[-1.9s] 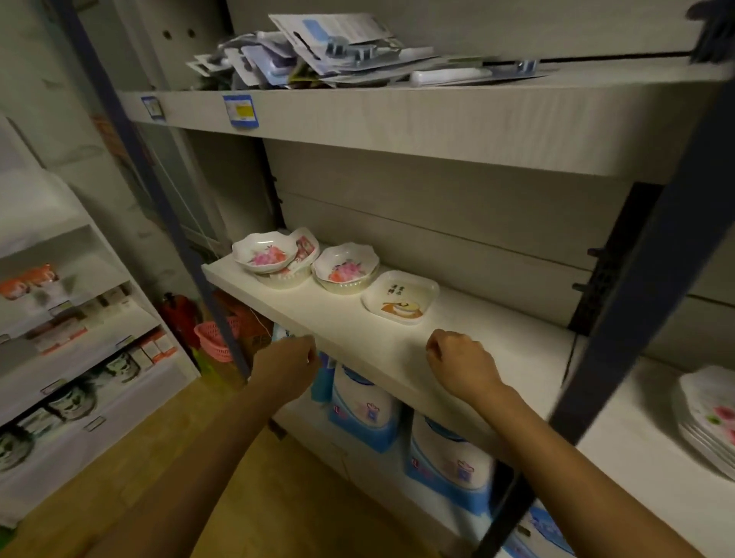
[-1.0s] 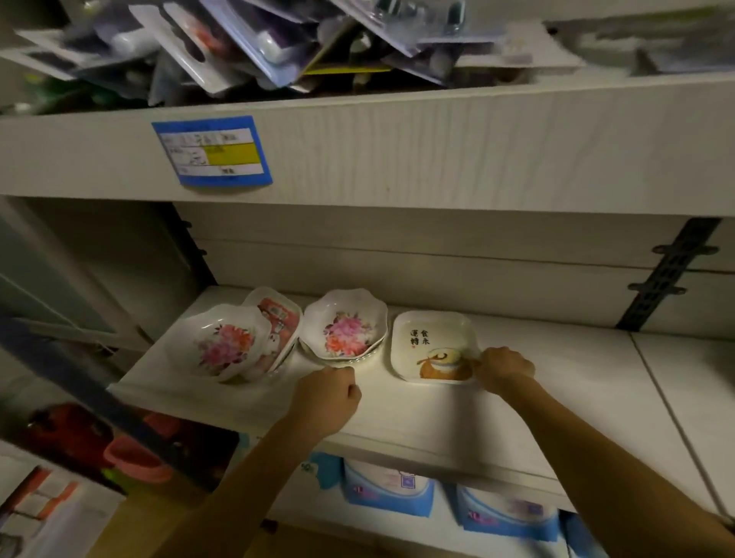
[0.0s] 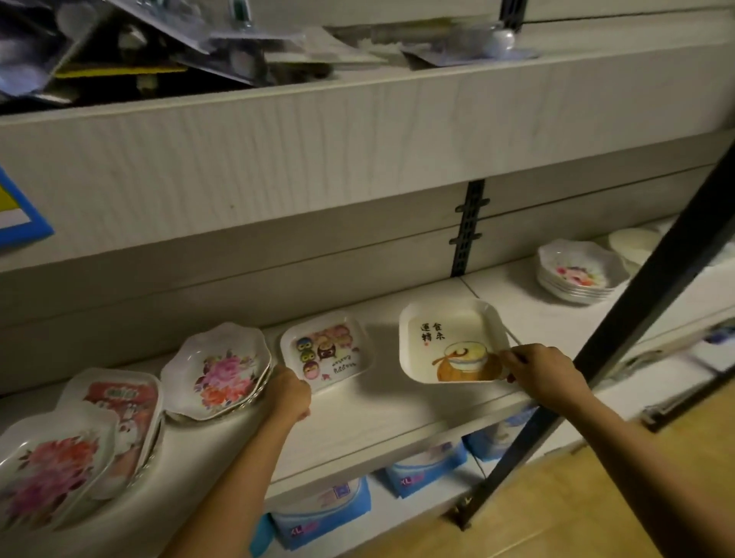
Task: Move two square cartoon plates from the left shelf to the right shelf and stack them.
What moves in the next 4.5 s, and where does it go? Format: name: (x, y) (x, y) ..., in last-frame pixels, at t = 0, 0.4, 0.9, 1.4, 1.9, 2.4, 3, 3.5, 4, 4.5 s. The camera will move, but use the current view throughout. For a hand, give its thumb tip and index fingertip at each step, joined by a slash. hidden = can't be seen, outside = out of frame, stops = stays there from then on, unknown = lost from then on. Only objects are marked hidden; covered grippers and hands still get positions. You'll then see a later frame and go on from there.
square plate with rice bowl picture: (454, 342) (478, 365) (619, 450) outside outside outside outside (724, 233) outside hidden
square plate with cartoon owls: (326, 351) (345, 347) (439, 409) (651, 479) outside outside (727, 238) outside outside outside
left hand: (297, 389)/(296, 389) (302, 373)/(307, 370) (379, 433)/(386, 426) (577, 499)/(586, 501) (709, 407)/(711, 398) (689, 296)/(688, 294) (693, 255)/(692, 255) (726, 247)/(723, 246) (724, 234)/(722, 237) (729, 236)/(710, 240)
right hand: (498, 347)/(497, 366) (529, 376)/(524, 393) (679, 454)/(695, 505) outside outside outside outside outside outside outside

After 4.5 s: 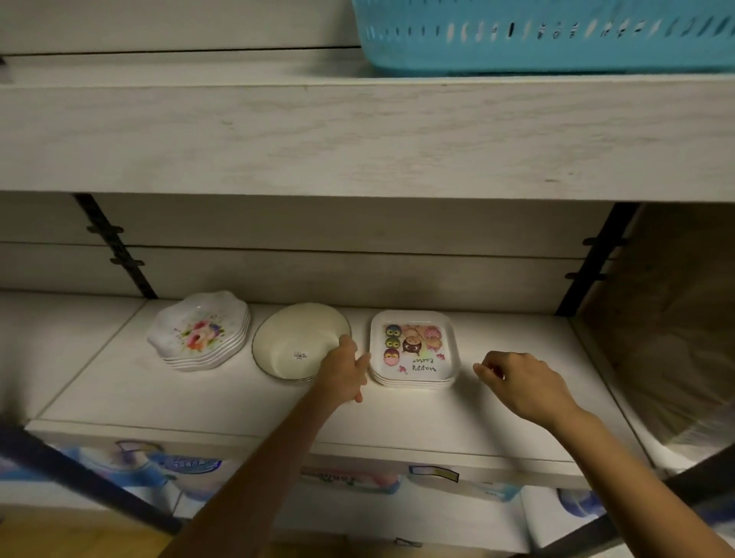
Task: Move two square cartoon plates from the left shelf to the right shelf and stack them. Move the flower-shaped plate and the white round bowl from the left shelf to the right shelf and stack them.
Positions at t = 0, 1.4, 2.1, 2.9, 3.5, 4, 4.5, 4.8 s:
left hand: (365, 352)/(358, 350) outside outside outside outside outside outside outside
right hand: (475, 358)/(481, 370) outside outside outside outside outside outside outside

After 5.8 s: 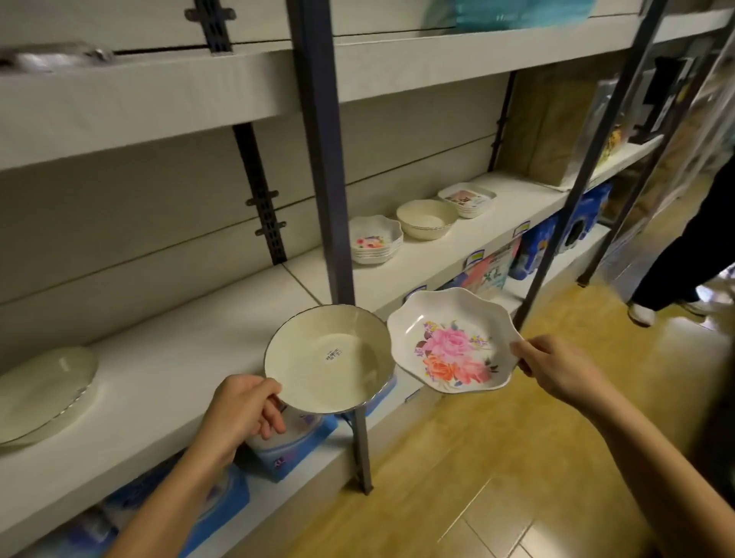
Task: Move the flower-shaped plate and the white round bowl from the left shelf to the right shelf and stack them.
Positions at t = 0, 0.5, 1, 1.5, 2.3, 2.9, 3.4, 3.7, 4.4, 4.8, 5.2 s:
flower-shaped plate with pink flowers: (454, 342) (525, 287) (474, 221) (391, 219) (367, 234) stops
cream round bowl: (330, 358) (400, 313) (399, 285) (383, 280) (381, 258) (421, 212) stops
left hand: (275, 384)/(282, 406) (368, 326)/(379, 340) (382, 292)/(396, 301) (386, 292)/(406, 294) (383, 268)/(401, 273) (423, 218)/(436, 220) (424, 200)/(429, 215) (421, 211)/(413, 228) (382, 342)/(398, 363) (309, 480)/(311, 508) outside
right hand: (511, 339)/(529, 372) (571, 291)/(584, 315) (506, 221)/(520, 234) (424, 206)/(424, 222) (433, 214)/(438, 224) (506, 196)/(510, 203) (498, 190)/(499, 199) (480, 197)/(475, 205) (422, 267)/(414, 278) (368, 342)/(353, 346) (264, 366)/(252, 372)

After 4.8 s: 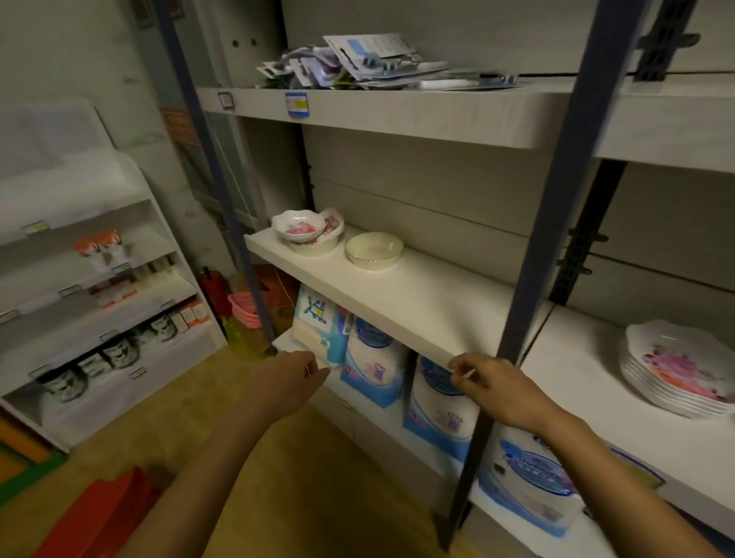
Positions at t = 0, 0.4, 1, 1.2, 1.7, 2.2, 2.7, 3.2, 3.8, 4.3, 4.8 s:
cream round bowl: (374, 250) (374, 250) (374, 250) (374, 250) (374, 248) (385, 251) (383, 266) (401, 299) (500, 447) outside outside
flower-shaped plate with pink flowers: (297, 225) (297, 225) (297, 225) (297, 225) (297, 225) (297, 225) (299, 222) (342, 227) (423, 315) (523, 406) (658, 413)
left hand: (328, 361)/(316, 372) (285, 325)/(280, 331) (293, 252)/(288, 260) (294, 246)/(289, 254) (266, 234)/(259, 243) (276, 212)/(269, 232) (276, 221)/(270, 225) (315, 214)/(302, 223) (390, 281)/(366, 290) (470, 354)/(441, 368) (593, 365)/(573, 389)
right hand: (449, 373)/(445, 367) (400, 313)/(398, 311) (380, 256)/(381, 261) (386, 252)/(389, 262) (373, 250)/(373, 263) (384, 257)/(381, 266) (374, 275)/(374, 279) (382, 309)/(383, 314) (467, 490)/(467, 474) outside outside

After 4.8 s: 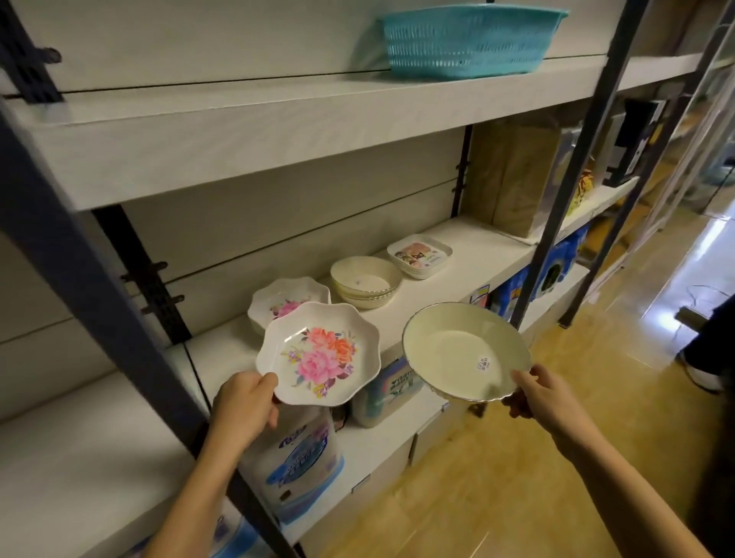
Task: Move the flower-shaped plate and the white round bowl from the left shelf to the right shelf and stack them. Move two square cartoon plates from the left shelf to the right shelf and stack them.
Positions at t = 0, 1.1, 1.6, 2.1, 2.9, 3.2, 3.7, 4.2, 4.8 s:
cream round bowl: (465, 351) (367, 269) (362, 274) stops
flower-shaped plate with pink flowers: (319, 354) (269, 330) (284, 303) stops
left hand: (268, 373)/(278, 406) (246, 355)/(266, 369) (258, 327)/(282, 337) (277, 314)/(291, 334) (185, 482)/(181, 516) outside unknown
right hand: (514, 370)/(506, 381) (385, 265)/(395, 263) (384, 254)/(381, 245) (386, 259)/(380, 258) (291, 362)/(290, 373) (195, 474)/(186, 489) outside outside outside

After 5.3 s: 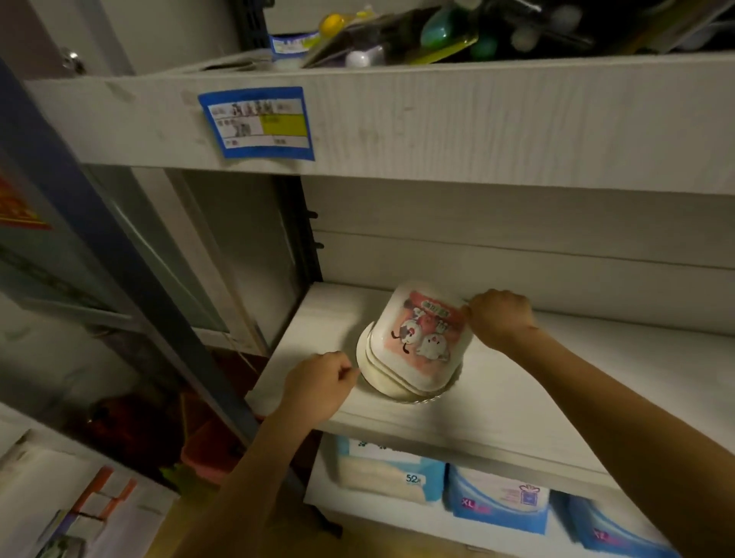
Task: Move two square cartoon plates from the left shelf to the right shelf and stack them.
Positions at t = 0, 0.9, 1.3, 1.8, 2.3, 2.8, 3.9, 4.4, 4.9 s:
square plate with pink cartoon: (421, 336) (597, 408) (616, 423) outside outside hidden hidden hidden outside
square plate with green leaf: (379, 368) (417, 340) (430, 318) (552, 404) outside outside outside outside outside
left hand: (356, 363)/(348, 377) (393, 303)/(385, 311) (396, 278)/(390, 285) (497, 364)/(511, 360) outside outside outside outside outside
right hand: (473, 306)/(478, 316) (676, 446)/(672, 479) (691, 469)/(684, 503) outside unknown

